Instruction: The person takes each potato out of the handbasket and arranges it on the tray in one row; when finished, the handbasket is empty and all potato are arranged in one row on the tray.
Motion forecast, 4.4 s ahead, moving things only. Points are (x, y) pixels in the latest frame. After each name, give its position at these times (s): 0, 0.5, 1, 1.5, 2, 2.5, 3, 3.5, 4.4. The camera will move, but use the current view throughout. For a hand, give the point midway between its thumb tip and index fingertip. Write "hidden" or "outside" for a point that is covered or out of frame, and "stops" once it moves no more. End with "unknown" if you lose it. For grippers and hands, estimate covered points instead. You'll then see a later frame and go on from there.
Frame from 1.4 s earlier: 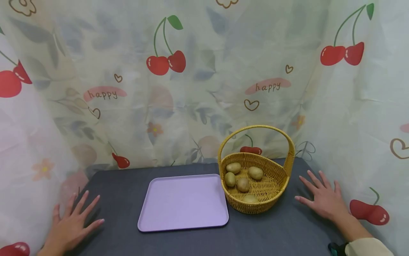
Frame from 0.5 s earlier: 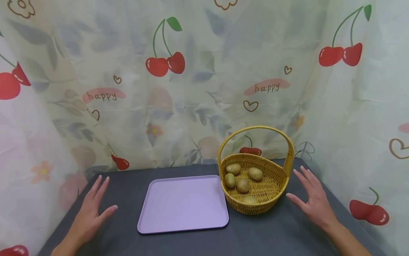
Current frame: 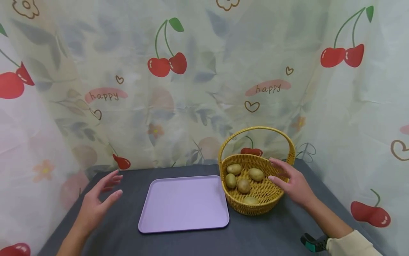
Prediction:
round brown potato: (243, 186) (243, 186) (243, 186) (243, 186) (244, 187) (243, 182) (236, 196) (236, 196) (236, 181)
left hand: (124, 178) (133, 180) (145, 195) (148, 205) (147, 211) stops
right hand: (267, 167) (251, 156) (241, 166) (236, 177) (239, 183) (239, 178) (237, 181) (232, 194) (233, 179)

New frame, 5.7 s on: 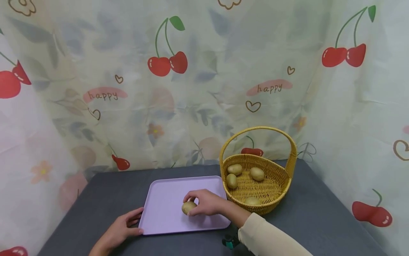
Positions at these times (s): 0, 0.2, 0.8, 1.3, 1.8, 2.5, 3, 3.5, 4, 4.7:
round brown potato: (189, 208) (181, 211) (161, 209) (153, 210) (151, 212) (149, 215) stops
right hand: (187, 206) (179, 209) (160, 207) (152, 209) (151, 209) (170, 203) (201, 183) (228, 161) (228, 173) (228, 179)

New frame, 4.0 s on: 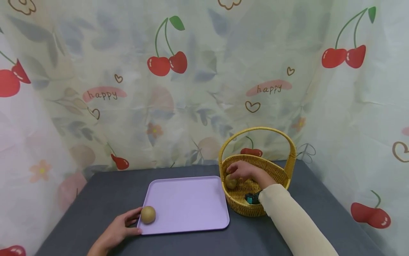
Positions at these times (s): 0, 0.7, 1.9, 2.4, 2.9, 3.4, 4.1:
yellow-green potato: (231, 181) (232, 180) (204, 207) (180, 207) (165, 209) stops
right hand: (227, 173) (227, 180) (200, 206) (177, 205) (163, 206) stops

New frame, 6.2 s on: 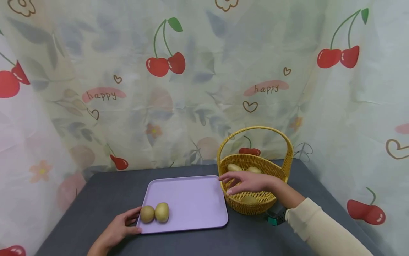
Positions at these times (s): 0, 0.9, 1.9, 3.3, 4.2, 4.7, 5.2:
round yellow potato: (250, 201) hidden (244, 196) (187, 198) (177, 209) stops
right hand: (222, 184) (237, 200) (238, 193) (185, 196) (174, 206) stops

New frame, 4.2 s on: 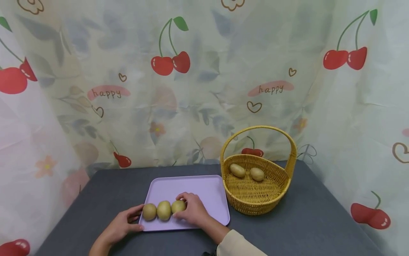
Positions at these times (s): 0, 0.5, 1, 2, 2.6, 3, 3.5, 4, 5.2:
oval tan potato: (257, 174) (257, 174) (257, 174) (257, 174) (257, 174) (257, 174) (256, 175) (247, 176) (198, 201)
right hand: (177, 205) (178, 206) (177, 207) (219, 169) (241, 160) (247, 168) (249, 174) (241, 175) (194, 199)

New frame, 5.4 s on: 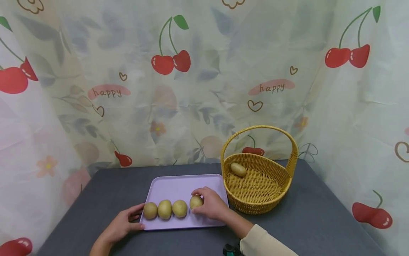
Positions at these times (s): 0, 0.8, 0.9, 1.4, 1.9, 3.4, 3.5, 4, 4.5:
long yellow potato: (238, 169) (238, 169) (238, 169) (238, 169) (238, 169) (233, 178) (231, 179) (213, 197) (210, 206)
right hand: (193, 200) (193, 199) (196, 195) (225, 167) (234, 162) (228, 175) (226, 176) (209, 192) (206, 200)

